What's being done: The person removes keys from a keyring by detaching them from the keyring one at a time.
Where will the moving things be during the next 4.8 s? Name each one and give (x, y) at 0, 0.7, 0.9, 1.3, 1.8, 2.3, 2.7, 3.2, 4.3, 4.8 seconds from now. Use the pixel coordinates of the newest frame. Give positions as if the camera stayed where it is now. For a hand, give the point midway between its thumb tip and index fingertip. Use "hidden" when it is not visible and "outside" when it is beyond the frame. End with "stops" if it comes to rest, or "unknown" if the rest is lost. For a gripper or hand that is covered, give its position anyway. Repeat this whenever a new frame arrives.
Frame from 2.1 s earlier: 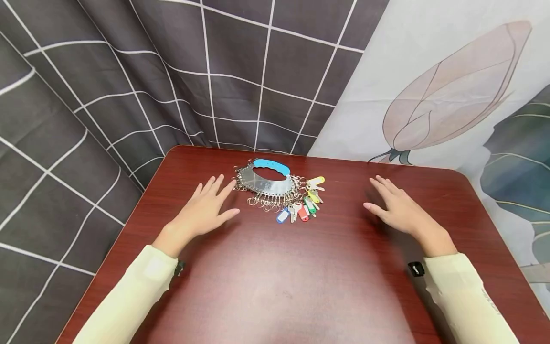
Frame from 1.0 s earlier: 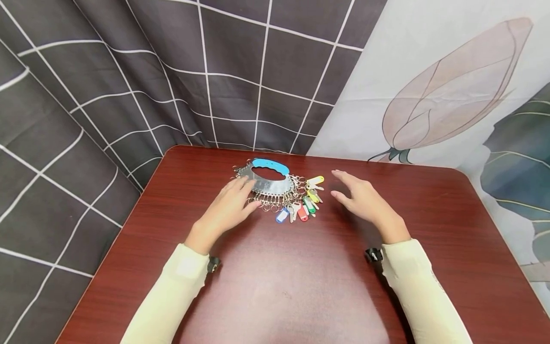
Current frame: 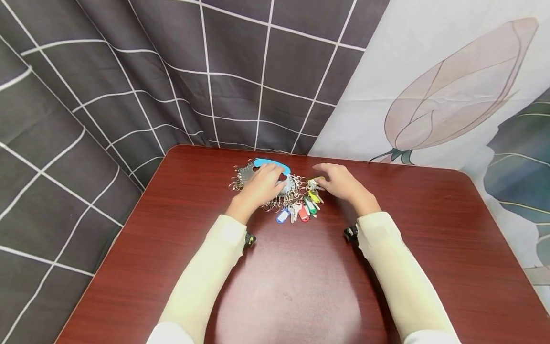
left hand: (289, 176) (301, 173) (305, 174) (305, 179) (306, 177) (307, 175) (307, 175) (304, 176) (302, 172) (299, 175)
right hand: (318, 174) (312, 179) (313, 181) (315, 182) (314, 176) (313, 174) (310, 174) (309, 175) stops

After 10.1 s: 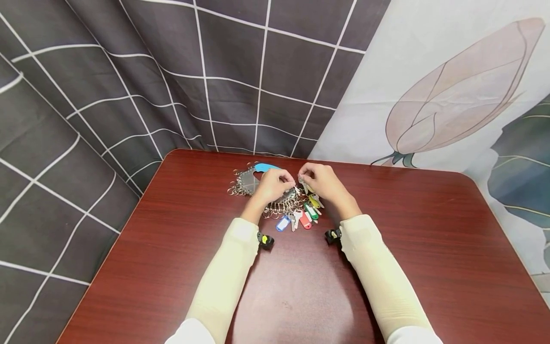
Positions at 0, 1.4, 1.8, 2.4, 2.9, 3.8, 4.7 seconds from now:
silver key with yellow tag: (307, 188) (353, 179) (360, 179) (371, 178) (380, 177) hidden (386, 179)
left hand: (297, 184) (310, 183) (303, 185) (284, 190) (263, 197) (266, 188) (287, 184)
right hand: (304, 176) (354, 173) (373, 176) (385, 174) (384, 175) (371, 164) (320, 191)

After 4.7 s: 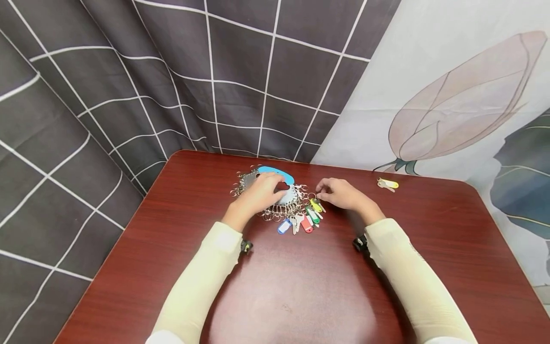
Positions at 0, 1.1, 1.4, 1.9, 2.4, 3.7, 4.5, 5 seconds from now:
darker key with yellow tag: (317, 205) (316, 204) (313, 203) (314, 201) (312, 200) (313, 203) (310, 198) (308, 196)
left hand: (290, 187) (308, 195) (309, 196) (309, 198) (309, 195) (309, 193) (307, 190) (302, 189)
right hand: (322, 194) (318, 196) (317, 195) (316, 191) (314, 190) (315, 194) (313, 189) (309, 188)

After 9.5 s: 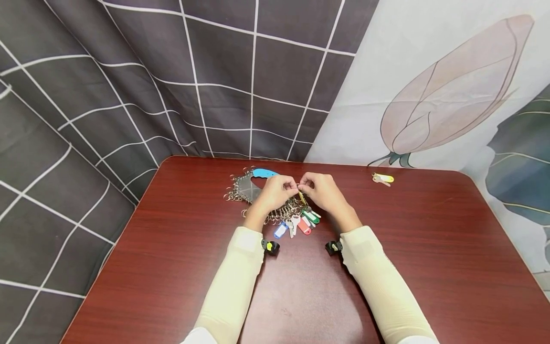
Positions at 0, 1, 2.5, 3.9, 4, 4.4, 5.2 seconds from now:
darker key with yellow tag: (302, 198) (311, 186) (388, 182) hidden hidden (391, 192) (391, 192)
left hand: (300, 192) (307, 191) (284, 187) (269, 198) (271, 198) (280, 199) (294, 198)
right hand: (304, 187) (318, 177) (397, 173) (386, 188) (382, 187) (344, 188) (309, 206)

